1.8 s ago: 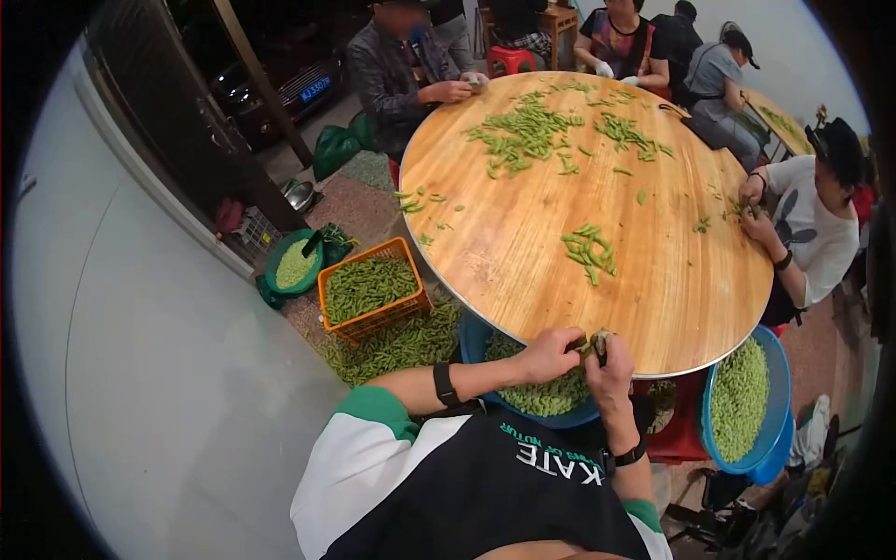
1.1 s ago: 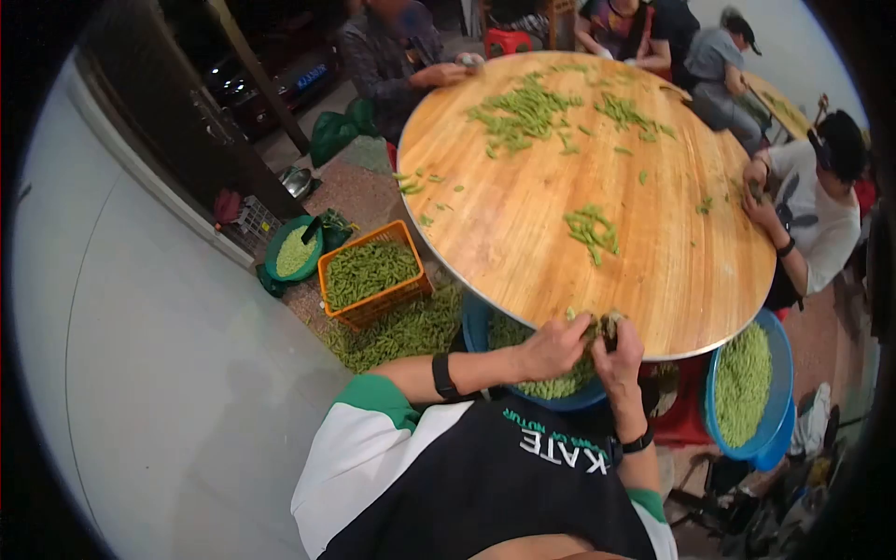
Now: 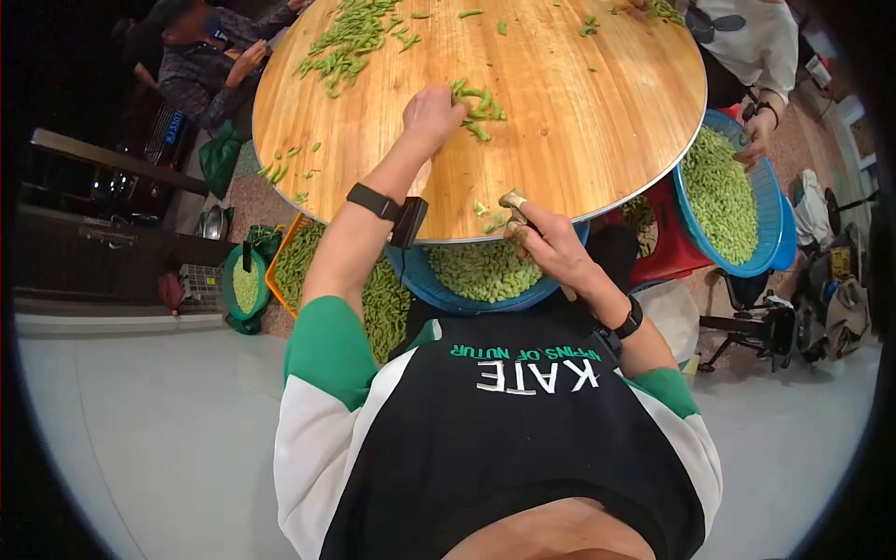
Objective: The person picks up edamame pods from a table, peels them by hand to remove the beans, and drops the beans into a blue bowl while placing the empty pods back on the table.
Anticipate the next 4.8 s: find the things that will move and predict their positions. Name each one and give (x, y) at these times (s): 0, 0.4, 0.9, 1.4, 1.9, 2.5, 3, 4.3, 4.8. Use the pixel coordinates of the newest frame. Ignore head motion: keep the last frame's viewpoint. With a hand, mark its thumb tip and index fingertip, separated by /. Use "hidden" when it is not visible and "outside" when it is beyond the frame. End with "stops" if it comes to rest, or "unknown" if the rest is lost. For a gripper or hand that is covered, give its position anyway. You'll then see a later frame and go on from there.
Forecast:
green edamame pod: hidden (474, 137) (503, 193) (503, 200) (506, 196) (501, 205) (503, 211) (336, 214) (336, 214)
left hand: (458, 101)/(446, 99) (473, 144)/(480, 140) (495, 203)/(495, 197) (490, 200)/(497, 197) (490, 205)/(490, 205) (496, 204)/(504, 208) (486, 230)/(490, 209) (473, 245)/(481, 241) (473, 115)/(462, 113)
right hand: (517, 229)/(504, 206) (527, 198)/(508, 182) (520, 210)/(501, 198) (522, 211)/(501, 200) (526, 207)/(502, 189) (511, 214)/(510, 195) (508, 219)/(515, 199) (518, 259)/(513, 238) (522, 238)/(514, 214)

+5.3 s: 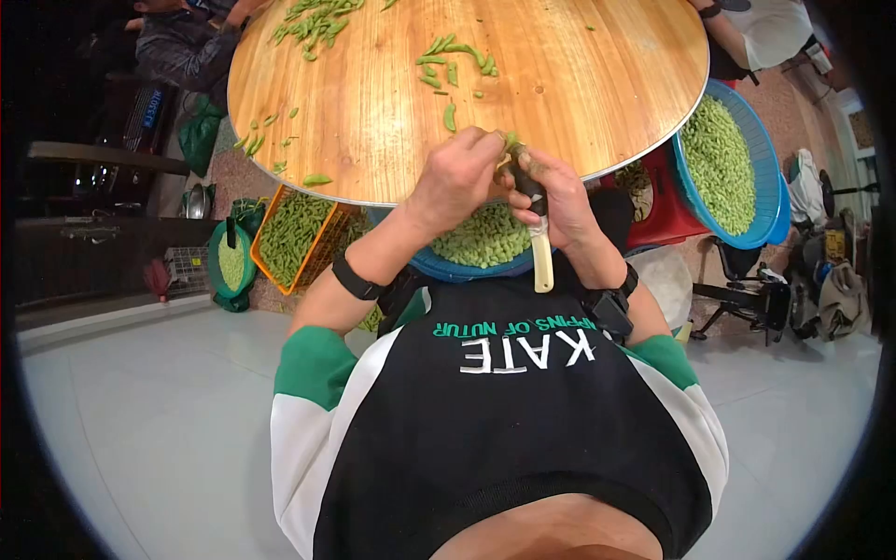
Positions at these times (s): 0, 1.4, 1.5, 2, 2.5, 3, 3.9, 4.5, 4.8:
green edamame pod: (508, 143) (496, 159) (501, 153) (499, 159) (500, 187) hidden hidden hidden hidden
left hand: (491, 155)/(498, 148) (478, 152)/(495, 160) (484, 157)/(497, 166) (484, 174)/(485, 171) (486, 211)/(486, 203) (423, 115)/(420, 109) (490, 151)/(491, 156) (489, 163)/(481, 171) (492, 161)/(493, 168)
right hand: (526, 162)/(508, 156) (522, 172)/(501, 169) (522, 168)/(503, 163) (510, 174)/(498, 162) (509, 182)/(511, 164) (500, 233)/(488, 210) (516, 162)/(498, 157) (523, 168)/(501, 161) (525, 164)/(507, 164)

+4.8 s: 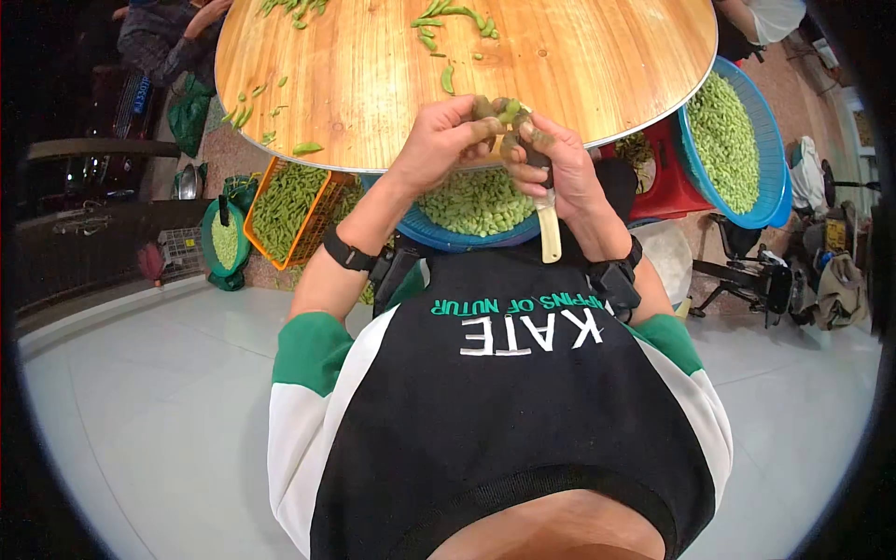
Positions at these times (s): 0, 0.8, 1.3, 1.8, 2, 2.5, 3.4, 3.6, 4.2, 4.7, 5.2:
small knife with cream handle: (546, 204) (534, 200) hidden hidden hidden (531, 185) (538, 193) (543, 202) (540, 196) (543, 184) (546, 174)
green edamame pod: (510, 111) (500, 110) (499, 150) (425, 151) (396, 153) (331, 161) stops
green edamame pod: hidden hidden hidden hidden hidden (486, 97) (495, 115) (498, 117) (500, 110) (505, 132) (375, 168)
left hand: (494, 123)/(495, 130) (484, 116)/(490, 123) (477, 166)/(476, 162) (398, 58)/(410, 50) (420, 38)/(428, 30) (471, 102)/(475, 106) (480, 119)/(484, 124) (482, 122)/(498, 118) (490, 125)/(491, 133) (495, 137)/(484, 145) (361, 181)/(358, 175)
right hand: (530, 125)/(511, 125) (514, 125)/(498, 121) (510, 141)/(511, 125) (497, 199)/(502, 186) (508, 191)/(504, 178) (514, 115)/(491, 95) (515, 127)/(497, 128) (519, 131)/(501, 132) (522, 123)/(496, 105) (511, 138)/(519, 125) (511, 184)/(505, 173)

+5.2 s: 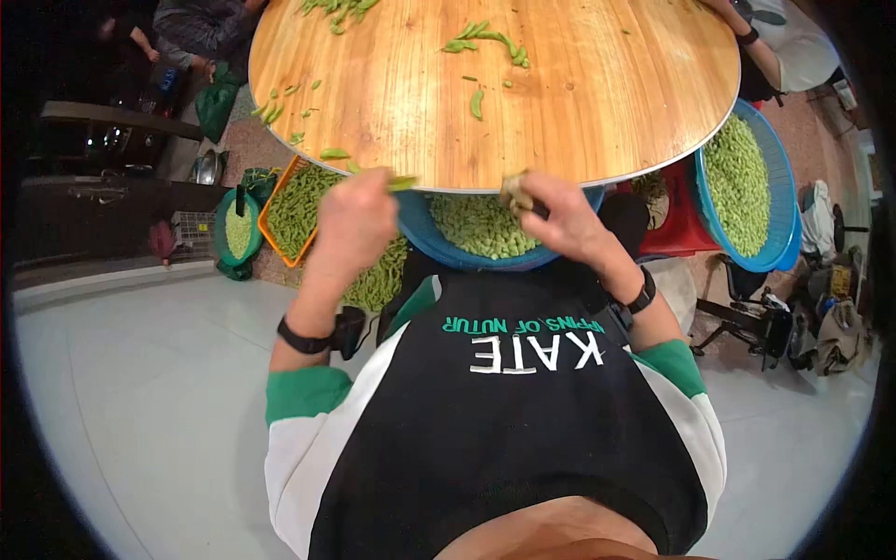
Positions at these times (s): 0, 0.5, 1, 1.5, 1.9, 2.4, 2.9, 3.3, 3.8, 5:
small knife with cream handle: (562, 207) (565, 197) (564, 195) (567, 196) (557, 211) (557, 222) (562, 233) (556, 229) hidden (574, 235)
green edamame pod: hidden hidden hidden (502, 68) (537, 124) (531, 133) (528, 141) (526, 137) (530, 152) hidden
left hand: (386, 194)/(383, 188) (458, 26)/(452, 25) (475, 46)/(472, 38) (491, 65)/(487, 58) (526, 132)/(522, 126) (517, 143)/(518, 142) (507, 145)/(516, 144) (511, 151)/(516, 142) (517, 166)/(520, 159) (505, 103)/(500, 93)
right hand: (527, 213)/(524, 202) (543, 152)/(533, 134) (555, 134)/(538, 115) (562, 133)/(546, 116) (554, 145)/(534, 136) (551, 155)/(530, 147) (553, 158)/(529, 150) (548, 154)/(525, 139) (538, 161)/(543, 137) (554, 183)/(540, 163)

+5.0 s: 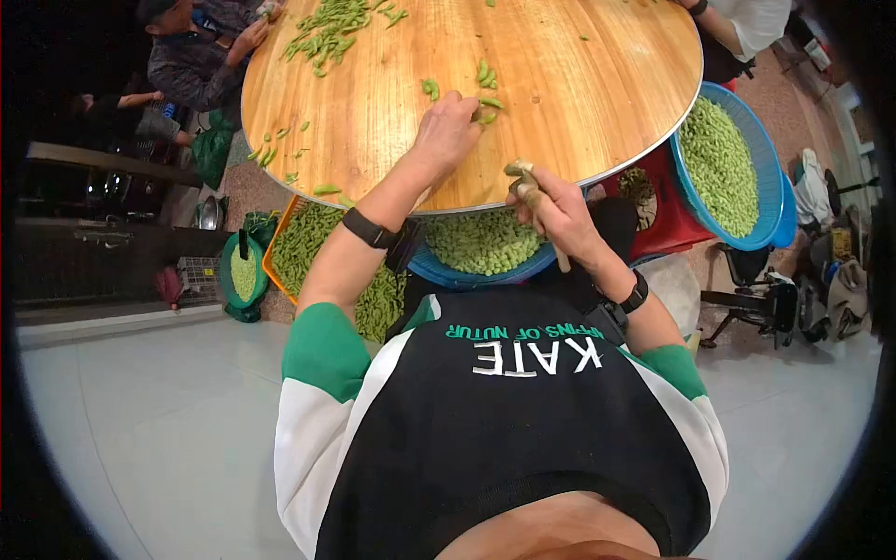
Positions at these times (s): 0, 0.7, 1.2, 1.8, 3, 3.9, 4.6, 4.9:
small knife with cream handle: (552, 237) (537, 224) (539, 225) (543, 237) hidden (549, 256) (551, 251) (553, 213)
green edamame pod: (484, 118) (504, 146) (506, 147) (505, 155) (489, 186) (492, 217) hidden hidden
left hand: (476, 125)/(471, 116) (494, 157)/(495, 156) (492, 155)/(495, 148) (492, 165)/(488, 156) (483, 192)/(475, 193) (487, 221)/(481, 200) (480, 75)/(468, 68) (502, 102)/(500, 95)
right hand: (525, 190)/(510, 174) (523, 160)/(505, 153) (522, 164)/(501, 155) (523, 166)/(498, 151) (503, 190)/(510, 179) (513, 215)/(518, 211) (513, 209)/(496, 193) (547, 151)/(527, 138)

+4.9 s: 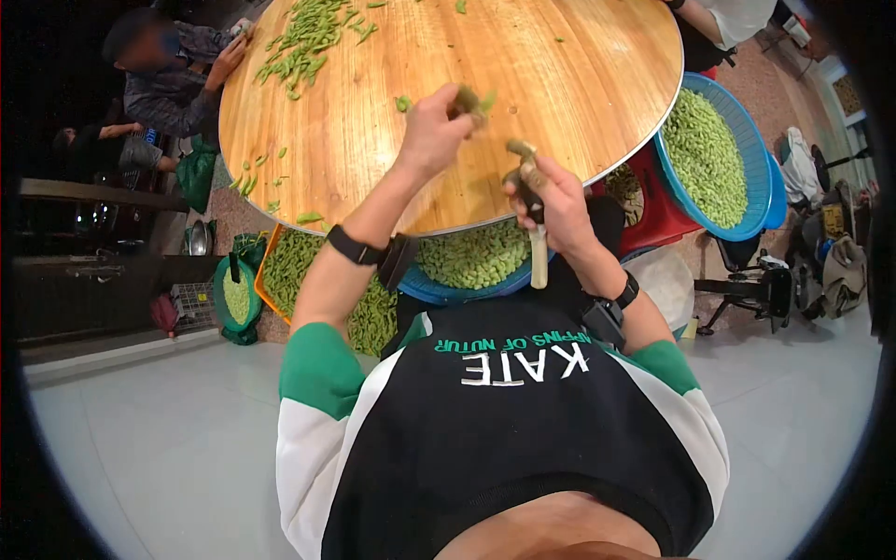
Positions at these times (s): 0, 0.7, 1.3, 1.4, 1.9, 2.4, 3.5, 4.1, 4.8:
small knife with cream handle: (536, 231) (522, 247) (531, 259) (532, 263) (529, 265) (529, 271) (528, 278) (531, 284) (534, 264)
green edamame pod: (484, 105) (486, 167) (489, 182) (487, 186) (487, 184) (477, 201) (476, 218) (473, 217) (392, 226)
left hand: (478, 118)/(476, 110) (476, 186)/(477, 173) (485, 193)/(474, 182) (479, 191)/(466, 186) (470, 192)/(481, 197) (467, 205)/(480, 204) (473, 228)/(473, 206) (466, 228)/(462, 207) (384, 218)/(380, 214)
right hand: (527, 168)/(506, 155) (503, 187)/(484, 174) (513, 188)/(488, 176) (510, 194)/(483, 178) (507, 202)/(482, 183) (495, 217)/(483, 220) (492, 227)/(481, 232) (497, 227)/(479, 222) (502, 213)/(484, 195)

